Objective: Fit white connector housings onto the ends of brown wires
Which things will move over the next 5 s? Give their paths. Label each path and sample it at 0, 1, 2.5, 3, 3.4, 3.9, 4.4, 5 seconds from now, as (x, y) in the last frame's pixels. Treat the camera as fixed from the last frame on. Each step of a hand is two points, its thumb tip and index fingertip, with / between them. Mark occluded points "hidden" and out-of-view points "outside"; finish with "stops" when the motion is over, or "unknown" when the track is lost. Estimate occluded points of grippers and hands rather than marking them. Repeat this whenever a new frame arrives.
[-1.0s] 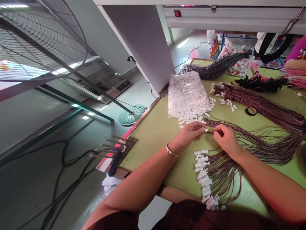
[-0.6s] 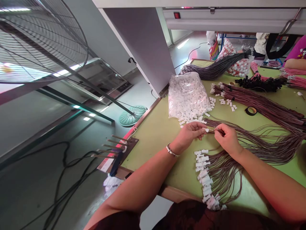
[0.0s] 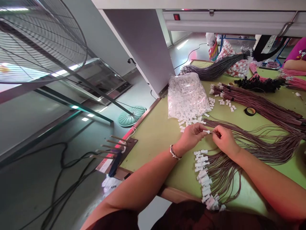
white connector housing: (207, 132) (209, 134) (205, 153) stops
white connector housing: hidden hidden (191, 127) (204, 132) (207, 133) (208, 133) (209, 134) (209, 136)
left hand: (209, 134)/(206, 133) (211, 135)/(207, 134) (193, 130)/(194, 128) (204, 130)/(202, 129) (209, 134)/(205, 134) (209, 134)/(205, 135) (208, 134)/(207, 136) (212, 136)/(207, 136)

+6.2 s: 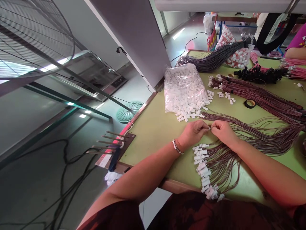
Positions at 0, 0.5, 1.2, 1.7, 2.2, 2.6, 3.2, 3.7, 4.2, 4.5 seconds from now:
white connector housing: (209, 128) (206, 127) (208, 127) (208, 127) (209, 128) (198, 142) stops
white connector housing: hidden hidden hidden hidden hidden hidden (188, 115) (197, 122) (202, 125) (200, 123)
left hand: (207, 129)/(208, 132) (208, 125)/(204, 127) (208, 128)/(206, 129) (208, 127)/(207, 128) (210, 130)/(207, 131) (188, 133)/(187, 136) (188, 118)/(187, 118) (200, 123)/(199, 119) (204, 126)/(204, 118) (203, 125)/(202, 117)
right hand: (212, 129)/(214, 132) (212, 128)/(209, 129) (213, 129)/(213, 131) (213, 128)/(213, 130) (212, 130)/(213, 133) (208, 127)/(207, 127) (209, 125)/(209, 126) (212, 125)/(213, 128) (211, 125)/(212, 128) (210, 123)/(211, 125)

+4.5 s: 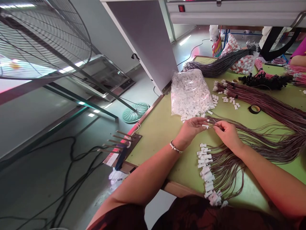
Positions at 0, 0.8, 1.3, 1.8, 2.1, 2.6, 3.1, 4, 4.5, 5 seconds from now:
white connector housing: (206, 127) (210, 130) (211, 130) (202, 142) (202, 142) (202, 142) (202, 142) (202, 142) (202, 142) hidden
white connector housing: hidden hidden hidden hidden hidden (204, 127) (206, 127) (207, 129) (211, 131) (207, 139)
brown wire lead: hidden hidden hidden (245, 136) (247, 138) (247, 137) (248, 138) (247, 139) (248, 141) (242, 147)
left hand: (208, 128)/(207, 121) (211, 130)/(210, 128) (213, 131)/(210, 131) (197, 140)/(200, 139) (192, 124)/(197, 124) (205, 126)/(202, 124) (207, 128)/(206, 125) (208, 125)/(207, 127) (213, 132)/(210, 131) (208, 140)/(206, 139)
right hand: (214, 127)/(215, 130) (215, 129)/(216, 132) (215, 131)/(215, 132) (213, 129)/(212, 129) (213, 129)/(214, 132) (216, 130)/(217, 134) (218, 129)/(218, 133) (218, 131)/(218, 134) (216, 134)/(215, 135) (216, 129)/(215, 130)

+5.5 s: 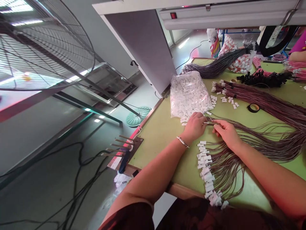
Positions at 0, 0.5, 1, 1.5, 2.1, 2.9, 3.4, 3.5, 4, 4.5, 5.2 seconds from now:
white connector housing: hidden (201, 124) (207, 128) (208, 129) (209, 130) (210, 130) (210, 132) (210, 132) (209, 137) (201, 142) (201, 142)
brown wire lead: (246, 134) (247, 136) (247, 136) (247, 138) (248, 138) (248, 140) (248, 141) (248, 141) (248, 144) hidden hidden
left hand: (206, 122)/(207, 123) (202, 121)/(201, 123) (208, 126)/(207, 128) (210, 129)/(207, 129) (210, 128)/(206, 130) (212, 132)/(211, 130) (212, 133)/(210, 132) (212, 133)/(210, 132) (210, 138)/(209, 138) (201, 124)/(199, 123) (195, 130)/(197, 130)
right hand: (214, 125)/(212, 124) (215, 127)/(215, 131) (216, 129)/(216, 133) (216, 131)/(216, 134) (215, 129)/(214, 130) (216, 130)/(214, 132) (216, 132)/(215, 134) (216, 132)/(215, 134) (214, 135)/(215, 137) (211, 129)/(210, 125) (210, 127)/(209, 126)

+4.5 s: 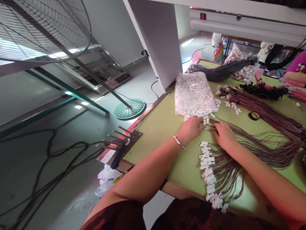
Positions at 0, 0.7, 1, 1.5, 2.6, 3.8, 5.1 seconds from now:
white connector housing: hidden (199, 130) (203, 125) (208, 130) (210, 127) (205, 140) (205, 140)
left hand: (204, 125)/(203, 125) (198, 130)/(200, 131) (203, 125)/(203, 126) (211, 129)/(209, 130) (210, 126)/(211, 126) (205, 133)/(204, 134) (209, 127)/(208, 122)
right hand: (213, 131)/(213, 128) (214, 129)/(213, 128) (214, 129)/(214, 129) (216, 130)/(216, 130) (217, 127)/(218, 131) (216, 124)/(214, 125) (216, 130)/(217, 133)

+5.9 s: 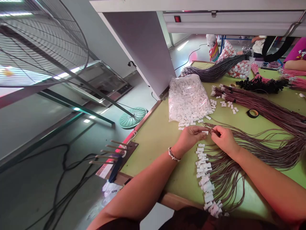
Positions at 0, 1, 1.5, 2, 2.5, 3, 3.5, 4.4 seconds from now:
white connector housing: (206, 132) (202, 149) (200, 145) (200, 145) (200, 145) (200, 145) hidden hidden
white connector housing: hidden hidden hidden (202, 131) (202, 132) (204, 133) (208, 134) (208, 134)
brown wire lead: (246, 142) (239, 151) hidden hidden hidden hidden hidden hidden
left hand: (207, 134)/(208, 132) (198, 151)/(200, 150) (192, 128)/(195, 128) (204, 128)/(201, 130) (203, 125)/(204, 132) (206, 132)/(205, 133) (210, 134)/(208, 136) (210, 133)/(208, 136)

